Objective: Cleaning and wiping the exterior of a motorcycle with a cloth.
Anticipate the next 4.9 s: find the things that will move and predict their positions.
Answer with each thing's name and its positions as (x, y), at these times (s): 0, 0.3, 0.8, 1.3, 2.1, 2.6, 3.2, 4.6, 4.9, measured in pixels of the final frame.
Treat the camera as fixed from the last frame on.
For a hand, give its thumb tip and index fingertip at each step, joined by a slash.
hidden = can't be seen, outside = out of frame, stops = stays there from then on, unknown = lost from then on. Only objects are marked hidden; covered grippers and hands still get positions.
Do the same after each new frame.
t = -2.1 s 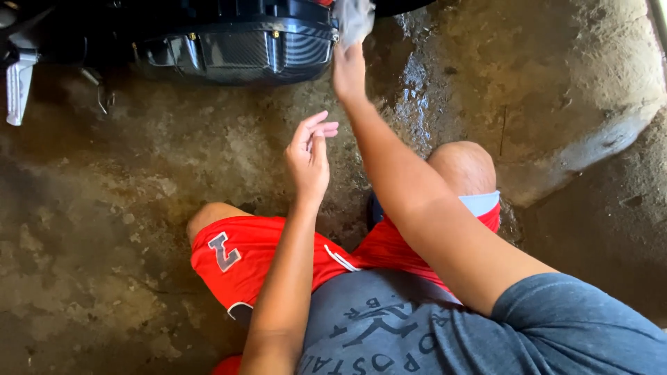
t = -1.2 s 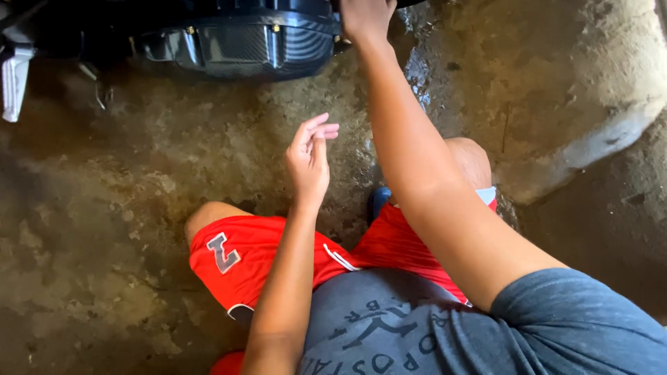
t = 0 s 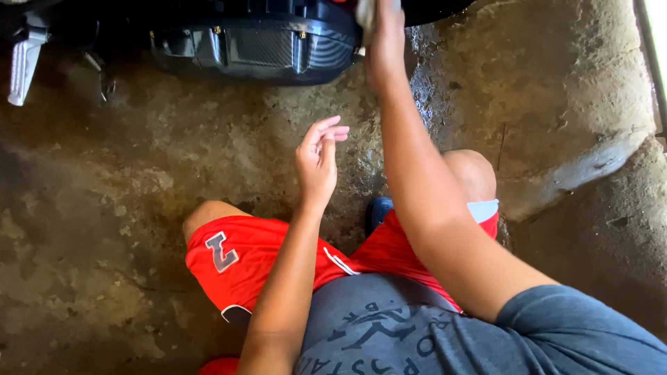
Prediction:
white wiping cloth: (366, 12) (376, 31) (365, 21) (360, 25) (366, 9) (354, 13) (339, 19) (375, 9) (369, 8)
left hand: (329, 131)/(338, 119) (325, 126)/(333, 114) (328, 128)/(337, 114) (337, 128)/(347, 114) (331, 131)/(340, 117) (329, 127)/(338, 112) (330, 130)/(340, 116) (316, 134)/(325, 121) (313, 136)/(322, 125)
right hand: outside outside outside/(384, 11) outside outside (349, 6)/outside (339, 18)/outside (394, 8)/outside outside

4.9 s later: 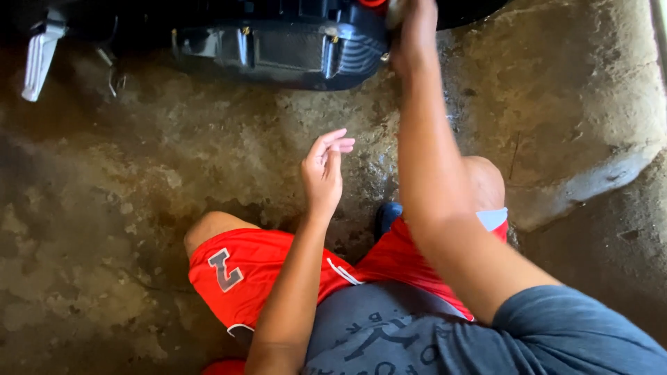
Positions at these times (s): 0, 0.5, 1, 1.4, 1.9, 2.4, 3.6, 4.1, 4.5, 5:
white wiping cloth: (395, 12) (401, 3) outside outside outside hidden outside outside outside outside
left hand: (335, 143)/(345, 132) (339, 140)/(349, 127) (333, 142)/(342, 131) (324, 143)/(333, 130) (324, 146)/(334, 132) (332, 145)/(341, 132) (341, 145)/(351, 131) (349, 146)/(360, 131) (341, 149)/(352, 134) (338, 147)/(348, 133)

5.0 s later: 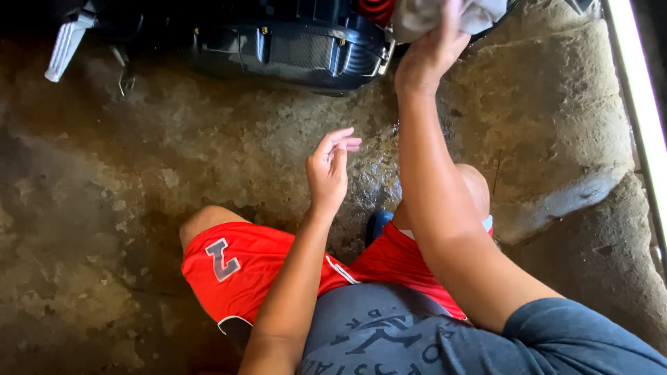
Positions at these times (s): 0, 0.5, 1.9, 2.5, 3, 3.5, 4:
white wiping cloth: (446, 16) (427, 15) (414, 53) (413, 60) (390, 81) (387, 47) (407, 90)
left hand: (340, 142)/(350, 129) (340, 141)/(351, 129) (343, 141)/(352, 129) (339, 140)/(347, 131) (360, 137)/(369, 128) (361, 139)/(368, 130) (368, 138)/(376, 130)
right hand: (450, 8)/(448, 7) outside (439, 27)/(434, 26) (408, 62)/(394, 69) (385, 88)/(387, 96) (375, 73)/(389, 45) (406, 84)/(402, 81)

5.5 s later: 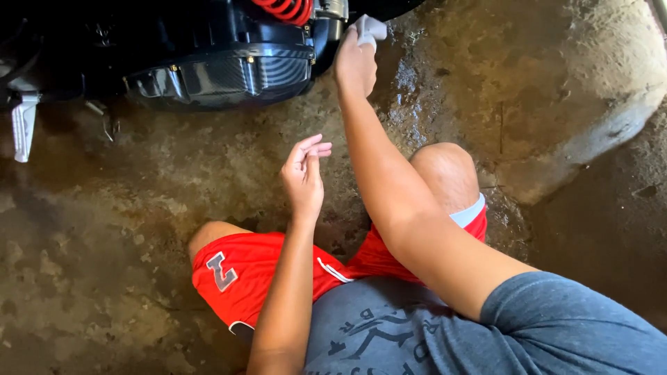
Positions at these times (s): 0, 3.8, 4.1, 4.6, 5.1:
white wiping cloth: (369, 30) hidden hidden (214, 103) (170, 144)
left hand: (313, 149)/(320, 136) (171, 188)/(164, 177) (167, 191)/(161, 180) (163, 192)/(154, 181) (156, 195)/(151, 186)

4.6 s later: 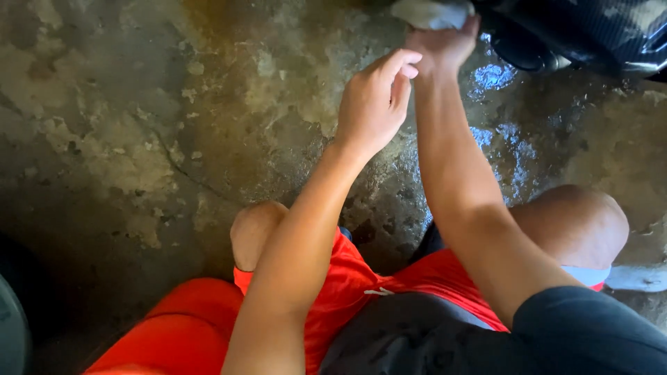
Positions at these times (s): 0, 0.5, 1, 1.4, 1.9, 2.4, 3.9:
white wiping cloth: (431, 14) (379, 18) (400, 30) (383, 66) outside outside outside
left hand: (405, 74)/(415, 56) (379, 68)/(383, 54) (398, 46)/(406, 39) (375, 26)/(391, 36) outside outside outside
right hand: (477, 14)/outside (402, 20)/(378, 16) (424, 35)/(401, 23) (473, 33)/outside outside outside outside

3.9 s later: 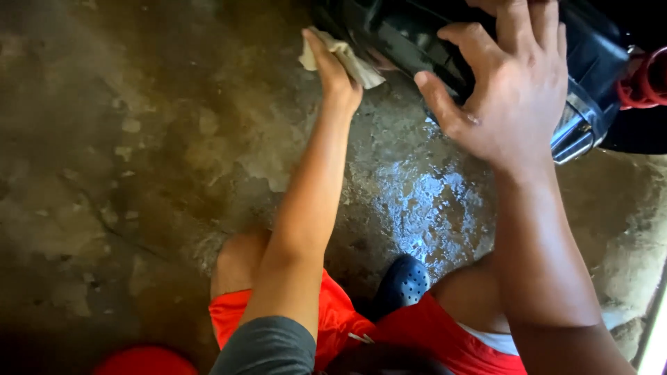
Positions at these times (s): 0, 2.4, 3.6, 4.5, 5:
white wiping cloth: (342, 58) outside outside outside outside
left hand: (302, 29)/(332, 27) outside outside outside (444, 15)/(446, 9)
right hand: (439, 91)/(458, 46) (428, 76)/(449, 34) (396, 97)/(407, 32) (407, 105)/(422, 46) (543, 45)/(515, 34)

